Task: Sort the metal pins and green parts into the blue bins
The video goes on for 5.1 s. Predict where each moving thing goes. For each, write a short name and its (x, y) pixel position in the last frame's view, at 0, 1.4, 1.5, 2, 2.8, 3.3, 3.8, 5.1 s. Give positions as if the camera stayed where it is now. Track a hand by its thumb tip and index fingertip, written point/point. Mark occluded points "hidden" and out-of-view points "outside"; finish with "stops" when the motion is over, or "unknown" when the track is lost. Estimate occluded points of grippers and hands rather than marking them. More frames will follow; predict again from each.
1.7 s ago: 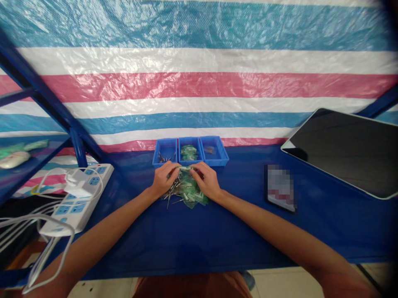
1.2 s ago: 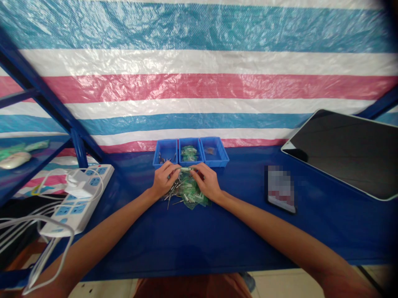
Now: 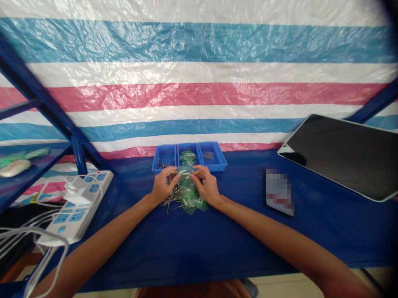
small green plastic bag: (185, 174) (185, 176) (185, 176) (185, 175) (185, 179) (187, 158) stops
right hand: (193, 177)/(192, 169) (194, 177)/(192, 172) (196, 177)/(190, 173) (197, 178)/(191, 169) (192, 179)/(189, 178) (195, 162)/(193, 164) (188, 181)/(193, 177) (194, 174)/(196, 177)

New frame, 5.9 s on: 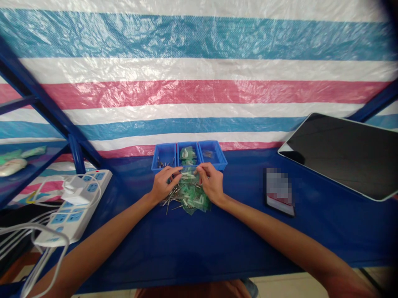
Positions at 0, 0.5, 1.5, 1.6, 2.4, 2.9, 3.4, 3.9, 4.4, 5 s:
right hand: (199, 168)/(197, 171) (192, 176)/(191, 173) (196, 176)/(188, 172) (197, 176)/(188, 170) (192, 175)/(192, 175) (189, 179)/(189, 182) (190, 179)/(192, 183) (190, 179)/(189, 182) (189, 180)/(190, 169) (193, 179)/(188, 175)

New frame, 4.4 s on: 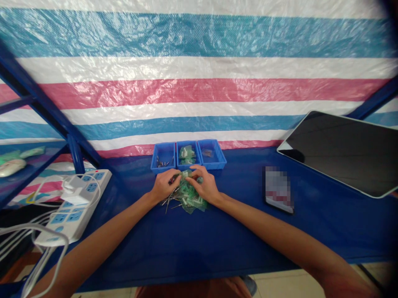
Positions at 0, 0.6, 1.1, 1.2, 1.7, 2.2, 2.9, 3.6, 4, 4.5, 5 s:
small green plastic bag: (185, 176) (184, 175) (183, 176) (182, 176) (187, 157) (190, 153) stops
thin metal pin: hidden hidden hidden hidden hidden hidden (189, 178) (186, 172) (184, 172) (184, 173) (184, 175)
left hand: (180, 178)/(181, 175) (177, 177)/(177, 169) (179, 178)/(180, 175) (178, 177)/(179, 175) (175, 174)/(174, 163) (176, 174)/(176, 165) (177, 174)/(181, 171) (181, 176)/(183, 174) (177, 175)/(179, 176) stops
right hand: (188, 179)/(189, 168) (192, 177)/(187, 173) (189, 179)/(187, 176) (188, 180)/(186, 175) (191, 166)/(191, 167) (191, 168)/(189, 165) (191, 184)/(192, 179) (189, 171)/(193, 175) (190, 174)/(188, 174) (190, 175)/(188, 179) (188, 179)/(187, 176)

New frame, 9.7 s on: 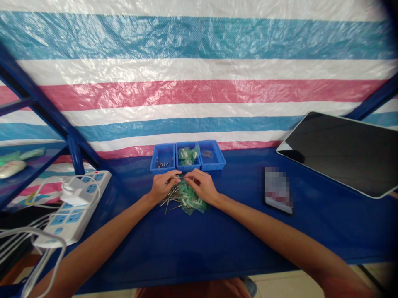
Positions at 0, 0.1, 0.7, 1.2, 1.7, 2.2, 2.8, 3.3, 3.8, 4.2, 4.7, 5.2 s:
left hand: (179, 180)/(181, 173) (180, 179)/(180, 173) (177, 177)/(178, 178) (179, 179)/(178, 177) (177, 178)/(176, 181) (178, 180)/(180, 177) (176, 176)/(178, 175) (179, 177)/(179, 172) (176, 176)/(180, 171) (175, 176)/(179, 169) (178, 178)/(179, 169) (177, 176)/(177, 176)

